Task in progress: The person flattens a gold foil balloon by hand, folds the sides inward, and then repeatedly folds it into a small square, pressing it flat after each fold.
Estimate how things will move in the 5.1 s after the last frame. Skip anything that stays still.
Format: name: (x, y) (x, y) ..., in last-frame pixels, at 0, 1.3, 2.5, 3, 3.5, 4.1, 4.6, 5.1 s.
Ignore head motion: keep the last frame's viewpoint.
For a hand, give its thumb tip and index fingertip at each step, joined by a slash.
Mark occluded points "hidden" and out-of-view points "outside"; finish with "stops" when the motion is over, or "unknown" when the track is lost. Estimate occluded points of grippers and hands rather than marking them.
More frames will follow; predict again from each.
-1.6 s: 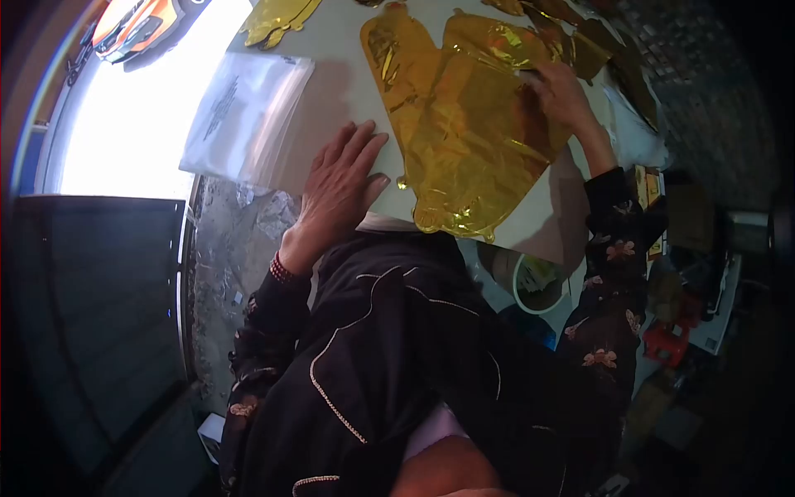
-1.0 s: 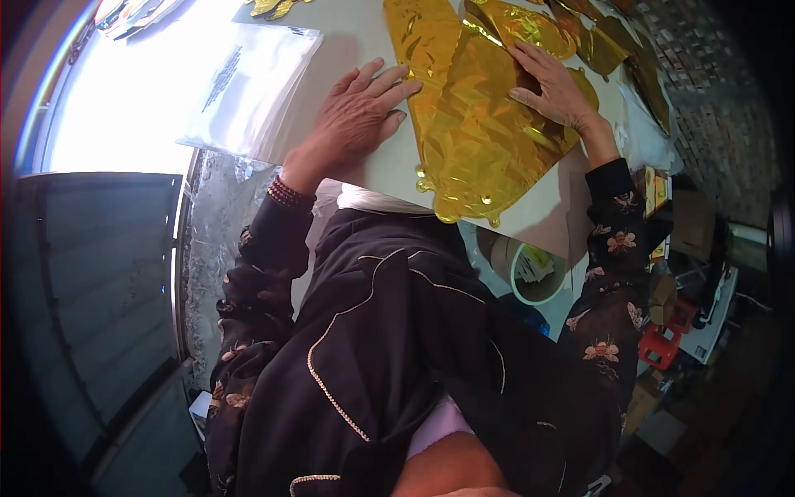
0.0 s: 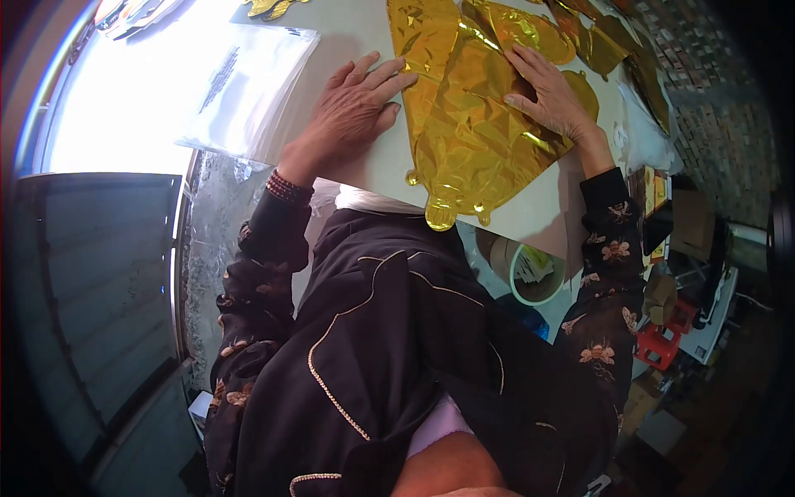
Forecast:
left hand: (389, 106)/(410, 74) (434, 185)/(455, 133) (434, 183)/(453, 134) (406, 157)/(420, 112) (413, 195)/(416, 164) (413, 193)/(417, 159) (464, 159)/(462, 104) (457, 157)/(459, 103)
right hand: (504, 98)/(508, 51) (475, 54)/(481, 20) (511, 52)/(529, 24) (475, 94)/(482, 49) (473, 100)/(480, 53) (472, 102)/(479, 54) (471, 103)/(480, 54) (452, 80)/(453, 44)

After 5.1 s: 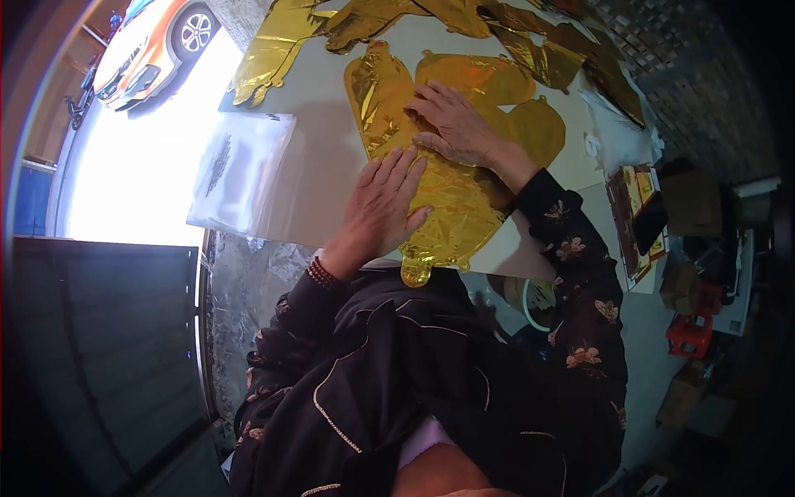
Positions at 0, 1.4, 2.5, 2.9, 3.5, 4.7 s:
gold foil balloon: (435, 164) (420, 158) (396, 167) (405, 157) (404, 146) (425, 142)
left hand: (428, 208)/(421, 159) (378, 142)/(372, 108) (379, 142)/(370, 106) (406, 173)/(388, 119) (410, 214)/(402, 164) (427, 230)/(430, 177)
right hand: (414, 137)/(409, 104) (397, 166)/(391, 124) unknown

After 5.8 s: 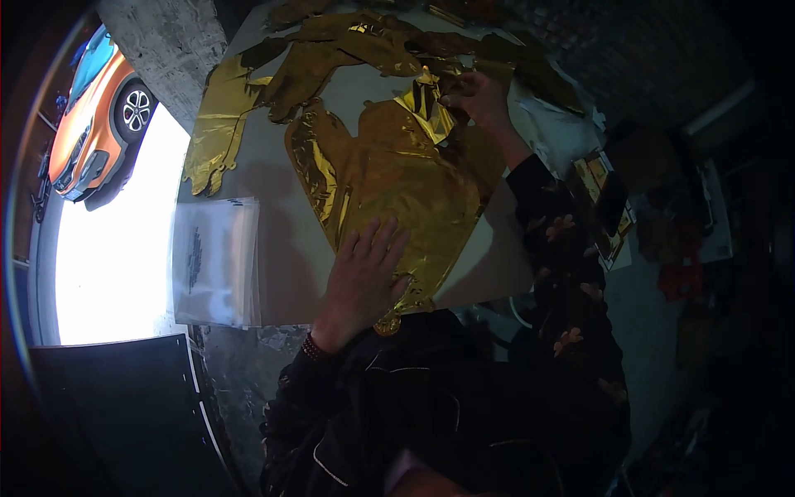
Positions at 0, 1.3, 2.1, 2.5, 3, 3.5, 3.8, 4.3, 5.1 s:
gold foil balloon: (224, 118) (197, 135) (191, 131) (201, 117) (231, 13) (215, 149) (256, 170) (366, 210) (403, 199)
left hand: (406, 277)/(405, 231) (183, 260)/(172, 233) (195, 204)/(193, 187) (224, 177)/(220, 172) (232, 174)/(220, 170) (203, 132)/(224, 128) (216, 161)/(229, 138) (355, 235)/(350, 197) (364, 229)/(352, 212)
right hand: (441, 102)/(454, 83) (202, 185)/(205, 179) (200, 168)/(204, 165) (217, 141)/(221, 139) unknown

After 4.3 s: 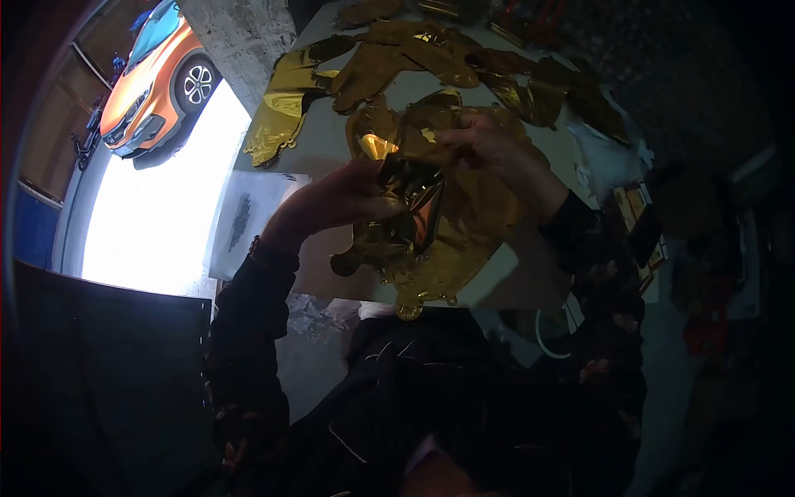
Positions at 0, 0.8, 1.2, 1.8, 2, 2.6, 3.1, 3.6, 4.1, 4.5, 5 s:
gold foil balloon: (410, 199) (446, 198) (434, 209) (428, 211) (428, 211) (426, 213) (428, 214) (438, 201) (440, 198) stops
left hand: (395, 217)/(397, 184) (406, 221)/(397, 204) (377, 256)/(371, 231) (382, 281)/(379, 263) (382, 282)/(380, 265) (382, 286)/(382, 265) (387, 283)/(386, 268) (443, 252)/(433, 202) (446, 259)/(425, 207) (426, 239)/(409, 207) (373, 151)/(356, 152)
right hand: (436, 129)/(436, 132) (496, 139)/(499, 137) (505, 149)/(511, 140) (441, 253)/(430, 216) (444, 245)/(434, 210) (440, 253)/(429, 215) (440, 256)/(429, 216) (441, 256)/(429, 216) (441, 227)/(431, 199) (425, 202)/(421, 169) (425, 203)/(421, 169)

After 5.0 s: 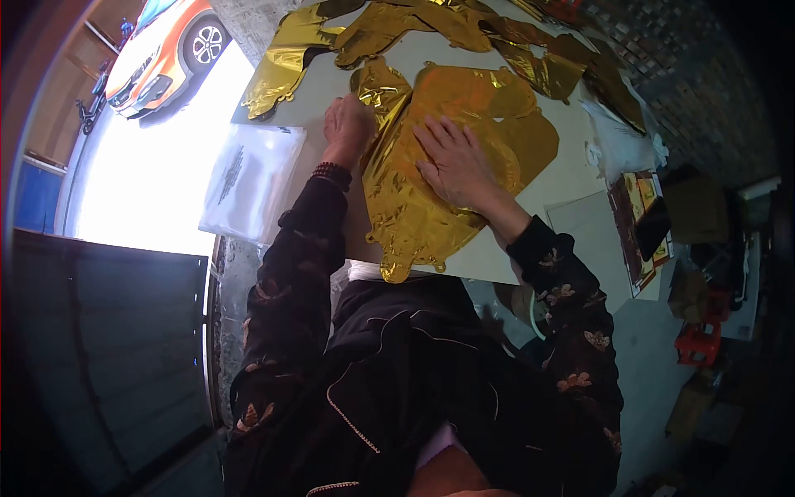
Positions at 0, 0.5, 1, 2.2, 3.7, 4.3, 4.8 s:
gold foil balloon: (437, 155) (448, 160) (449, 163) (450, 169) (451, 165) (451, 168) (457, 168)
left hand: (372, 107)/(355, 108) (419, 87)/(399, 59) (429, 126)/(427, 103) (416, 144)/(418, 112) (404, 144)/(408, 116) (421, 137)/(411, 102) (421, 129)/(414, 93)
right hand: (421, 163)/(420, 127) (421, 163)/(423, 129) (422, 166)/(426, 136) (425, 164)/(425, 137) (424, 165)/(435, 151) (452, 160)/(456, 153) (432, 133)/(434, 103)

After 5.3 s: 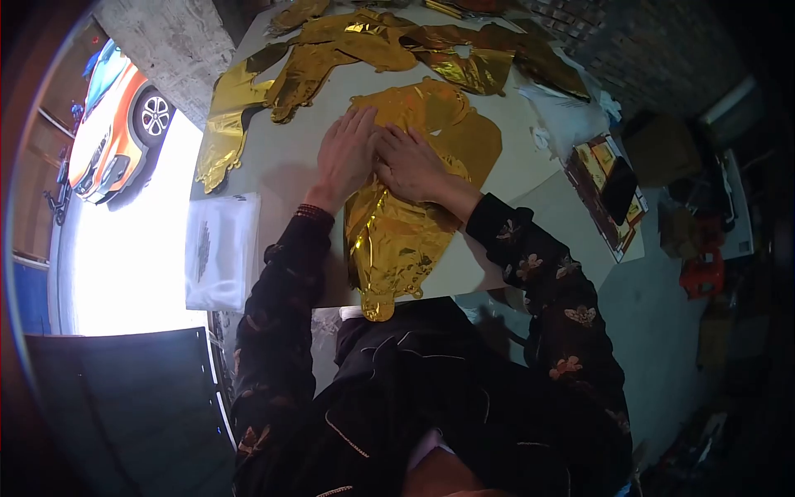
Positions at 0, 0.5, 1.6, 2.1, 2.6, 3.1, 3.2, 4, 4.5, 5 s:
gold foil balloon: (412, 193) (415, 189) (406, 197) (403, 195) (403, 196) (405, 199) (406, 199) (406, 198) (407, 203) (405, 209)
left hand: (379, 136)/(370, 106) (399, 151)/(393, 122) (397, 152)/(372, 112) (398, 149)/(373, 103) (398, 153)/(382, 118) (398, 152)/(386, 118) (398, 150)/(384, 118) (388, 146)/(382, 119) (388, 144)/(389, 120) (388, 144)/(389, 120)
right hand: (376, 165)/(372, 136) (459, 102)/(475, 98) (408, 130)/(405, 123) (402, 127)/(401, 125) (407, 119)/(400, 109) (399, 124)/(395, 99) (400, 123)/(394, 99) (422, 99)/(418, 76) (432, 134)/(428, 105) (457, 241)/(441, 238)

